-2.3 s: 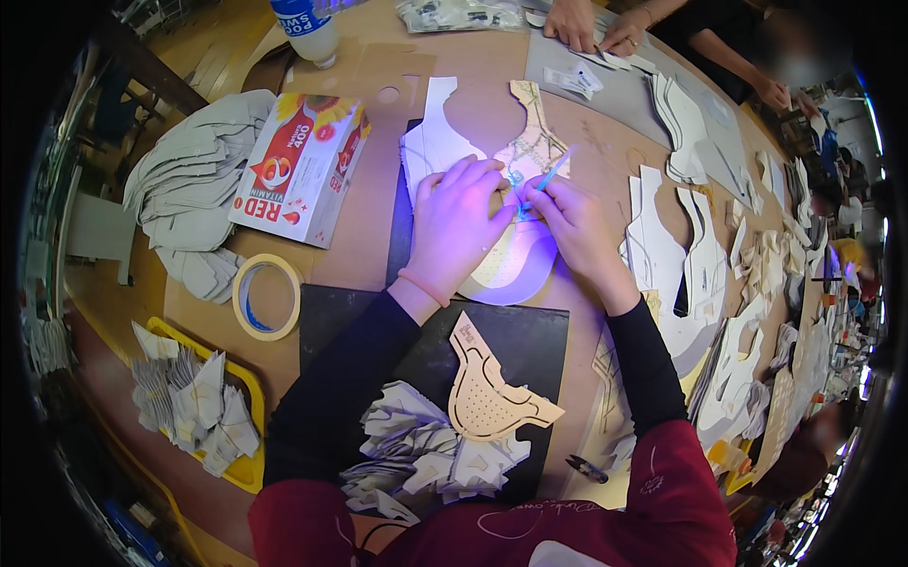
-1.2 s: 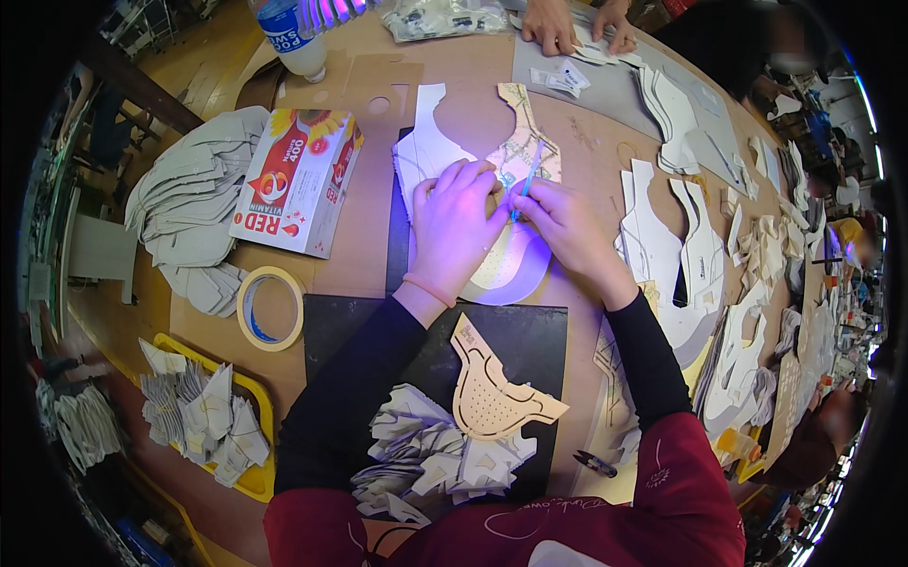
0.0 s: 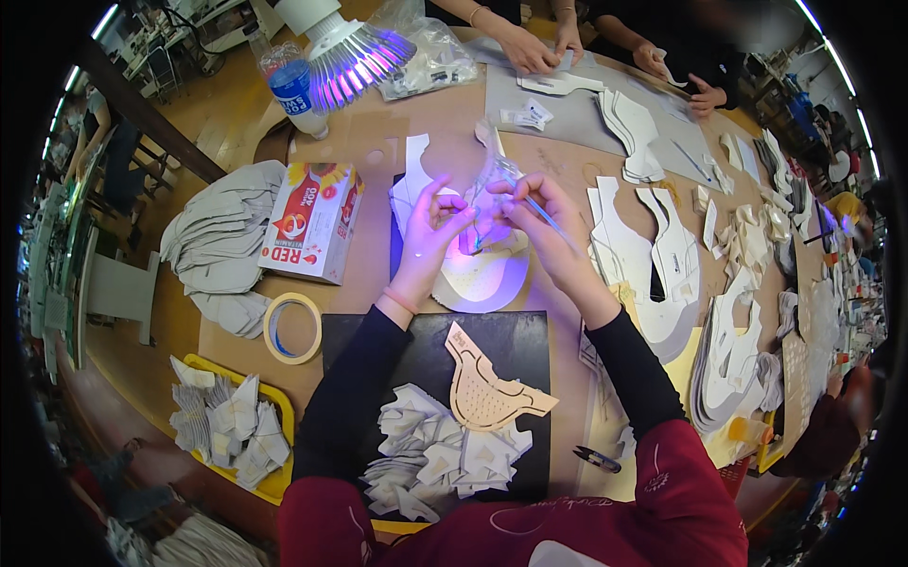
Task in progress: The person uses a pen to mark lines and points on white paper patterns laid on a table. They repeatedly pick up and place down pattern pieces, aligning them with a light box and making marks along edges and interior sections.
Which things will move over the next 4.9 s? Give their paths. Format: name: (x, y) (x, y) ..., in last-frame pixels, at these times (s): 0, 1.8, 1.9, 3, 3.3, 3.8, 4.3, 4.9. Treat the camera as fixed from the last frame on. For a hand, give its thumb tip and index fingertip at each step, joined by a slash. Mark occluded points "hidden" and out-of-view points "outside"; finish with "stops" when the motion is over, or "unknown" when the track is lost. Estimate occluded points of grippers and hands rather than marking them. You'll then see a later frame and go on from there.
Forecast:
long tan side-panel stencil: (487, 184) (406, 146) (414, 144) (462, 187) (468, 253) (418, 229) (429, 233) (371, 193)
white shoe upper with grey toe edge: (728, 357) (728, 357) (728, 357) (732, 354) (729, 356) (727, 367) (719, 367) (601, 146)
left hand: (475, 216)/(455, 179) (388, 188)/(394, 183) (389, 189)/(393, 181) (414, 212)/(422, 203) (412, 224)/(421, 220) (381, 211)/(392, 192) (390, 216)/(402, 204) (341, 216)/(352, 208)
right hand: (505, 207)/(511, 202) (730, 348)/(731, 341) (731, 366)/(733, 359) (691, 411)/(707, 386) (700, 405)/(708, 388) (706, 406)/(712, 390) (738, 396)/(741, 386) (707, 190)/(696, 172)

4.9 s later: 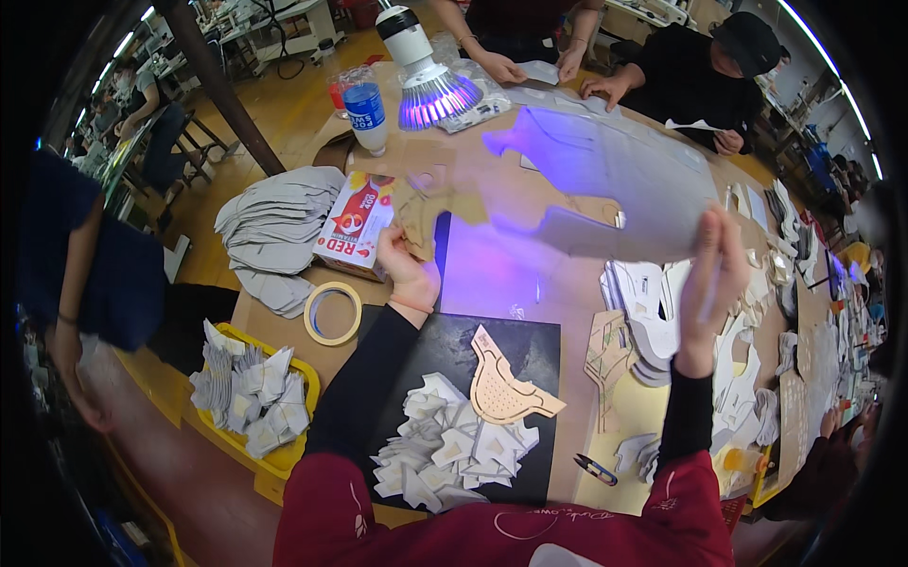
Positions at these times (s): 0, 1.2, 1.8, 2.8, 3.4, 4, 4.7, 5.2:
blue marking pen: hidden hidden (669, 346) (558, 229) (562, 246) (562, 235) stops
long tan side-panel stencil: (433, 206) (647, 316) (629, 350) (515, 235) (525, 243) (526, 233) stops
white shoe upper with grey toe edge: (624, 184) (504, 269) (494, 266) (502, 281) stops
left hand: (403, 220)/(415, 216) (470, 259)/(477, 230) (456, 253)/(460, 215) (500, 262)/(481, 228) (502, 294)/(500, 240) (506, 273)/(505, 241) (506, 274)/(500, 214) (506, 273)/(499, 216)
right hand: (707, 222)/(700, 210) (662, 282)/(653, 281) (647, 331)/(643, 321) (542, 222)/(538, 212) (548, 238)/(547, 222) stops

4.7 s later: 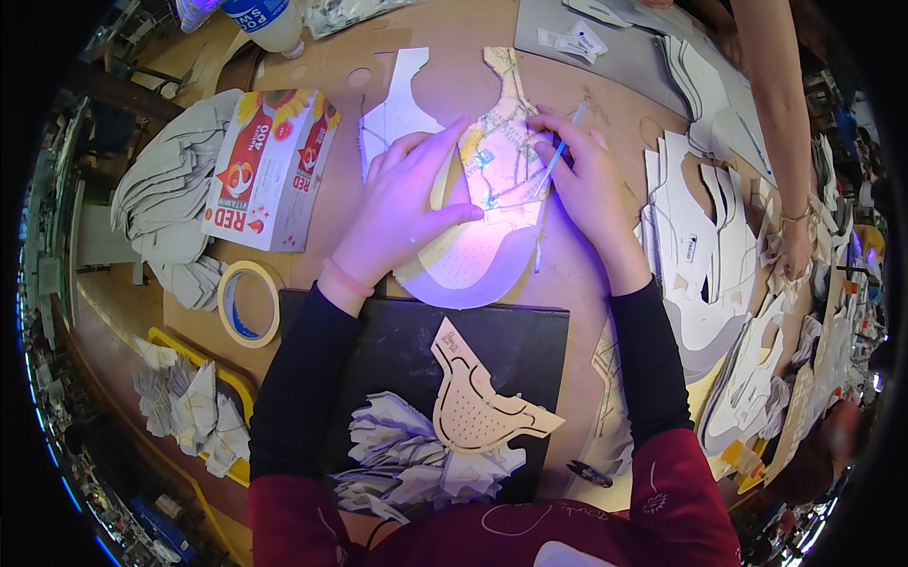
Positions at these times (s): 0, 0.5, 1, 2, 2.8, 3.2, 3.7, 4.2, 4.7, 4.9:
blue marking pen: (558, 153) (559, 152) (560, 152) (545, 104) (511, 104) (500, 113) (501, 123) (497, 142) (525, 148) (515, 159)
long tan side-panel stencil: (505, 153) (506, 153) (509, 155) (502, 153) (498, 154) (500, 149) (502, 151) (504, 131) stops
left hand: (479, 217)/(466, 124) (477, 216)/(465, 127) (477, 214)/(472, 159) (474, 209)/(471, 154) (475, 209)/(472, 154) (475, 209)/(470, 156) (478, 208)/(472, 182) (482, 204)/(471, 190) stops
right hand: (539, 148)/(533, 123) (539, 150)/(538, 127) (537, 151)/(536, 130) (506, 102)/(509, 101) (496, 119)/(491, 108) (483, 142)/(484, 139) (483, 154)/(480, 152) (484, 168)/(482, 161) (498, 179)/(498, 174) (493, 184)/(489, 175)

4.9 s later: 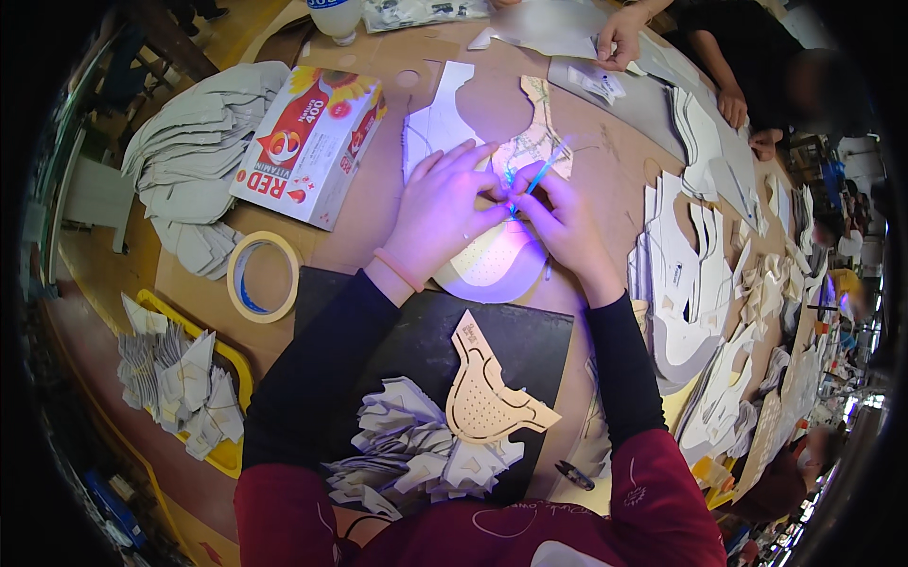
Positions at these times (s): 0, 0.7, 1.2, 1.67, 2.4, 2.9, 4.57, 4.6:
blue marking pen: (538, 179) (626, 174) (577, 181) (674, 316) (576, 405) (551, 229) (540, 217) (545, 240)
long tan side-panel stencil: (532, 156) (537, 168) (539, 167) (622, 277) (609, 355) stops
perforated tan toe stencil: (488, 397) (488, 397) (488, 397) (488, 397) (502, 397) (479, 233) (545, 287) (546, 287)
white shoe upper with grey toe edge: (490, 248) (490, 248) (490, 248) (507, 225) (486, 228) (486, 198) (497, 206) (497, 206)
left hand: (501, 212)/(488, 200) (504, 215)/(497, 188) (501, 212)/(495, 183) (499, 195)/(500, 165) (441, 152)/(441, 134) (420, 163)/(430, 146) (529, 279)/(565, 247) (521, 273)/(557, 247)
right hand: (515, 197)/(513, 189) (582, 159)/(577, 142) (561, 166)/(571, 157) (651, 282)/(660, 276) (558, 399)/(566, 398) (538, 234)/(540, 223) (519, 245)/(519, 220) (524, 238)/(524, 215)

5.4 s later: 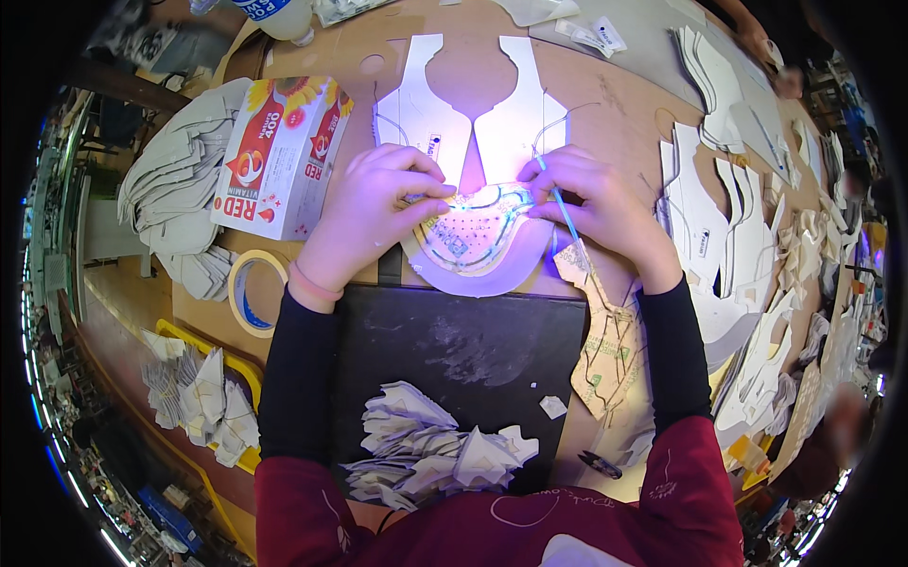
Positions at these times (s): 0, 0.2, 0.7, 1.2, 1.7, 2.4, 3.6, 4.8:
blue marking pen: (559, 203) (578, 220) (575, 216) (584, 223) (585, 220) (582, 219) (584, 218) (586, 211)
perforated tan toe stencil: (475, 231) (476, 237) (484, 248) stops
left hand: (440, 211)/(442, 195) (438, 227)/(441, 209) (443, 270)/(448, 223) (434, 278)/(451, 222) (440, 268)/(449, 230) (443, 278)/(448, 236) (443, 283)/(455, 235) (438, 280)/(446, 250)
right hand: (536, 217)/(542, 197) (547, 226)/(558, 213) (553, 234)/(565, 220) (554, 228)/(563, 214) (554, 229)/(567, 215) (555, 230)/(566, 214) (560, 231)/(574, 215) (560, 215)/(559, 199)

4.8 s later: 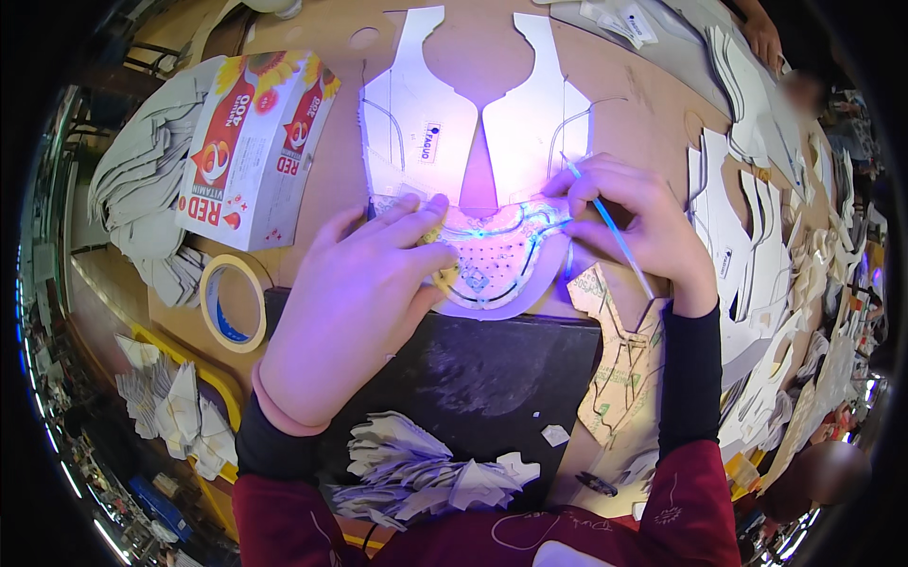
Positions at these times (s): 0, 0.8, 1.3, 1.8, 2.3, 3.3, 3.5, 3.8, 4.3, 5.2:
blue marking pen: (607, 221) (520, 201) (505, 236) (546, 227) (566, 231) (682, 393) (652, 407) (651, 419) (709, 408) (665, 381)
long tan side-panel stencil: (621, 361) (621, 361) (621, 361) (621, 361) (621, 361) (621, 361) (632, 378) (627, 373) (626, 432) (641, 380)
perforated tan toe stencil: (490, 255) (481, 261) (484, 262) (490, 259) (486, 240) (621, 458) (621, 458) (621, 458) (621, 458) hidden
left hand: (433, 293)/(444, 259) (425, 279)/(435, 262) (425, 277)/(434, 260) (425, 279)/(442, 258) (428, 269)/(440, 241) (405, 200)/(425, 125) (405, 198)/(418, 123) (405, 211)/(417, 134) (502, 261)/(520, 223) (491, 243)/(496, 205)
right hand: (577, 223)/(578, 205) (466, 224)/(458, 208) (457, 239)/(447, 214) (499, 233)/(485, 209) (545, 247)/(545, 211) (673, 413)/(683, 406) (641, 388)/(665, 379) (627, 397)/(657, 396) (685, 394)/(703, 431) (655, 351)/(678, 362)

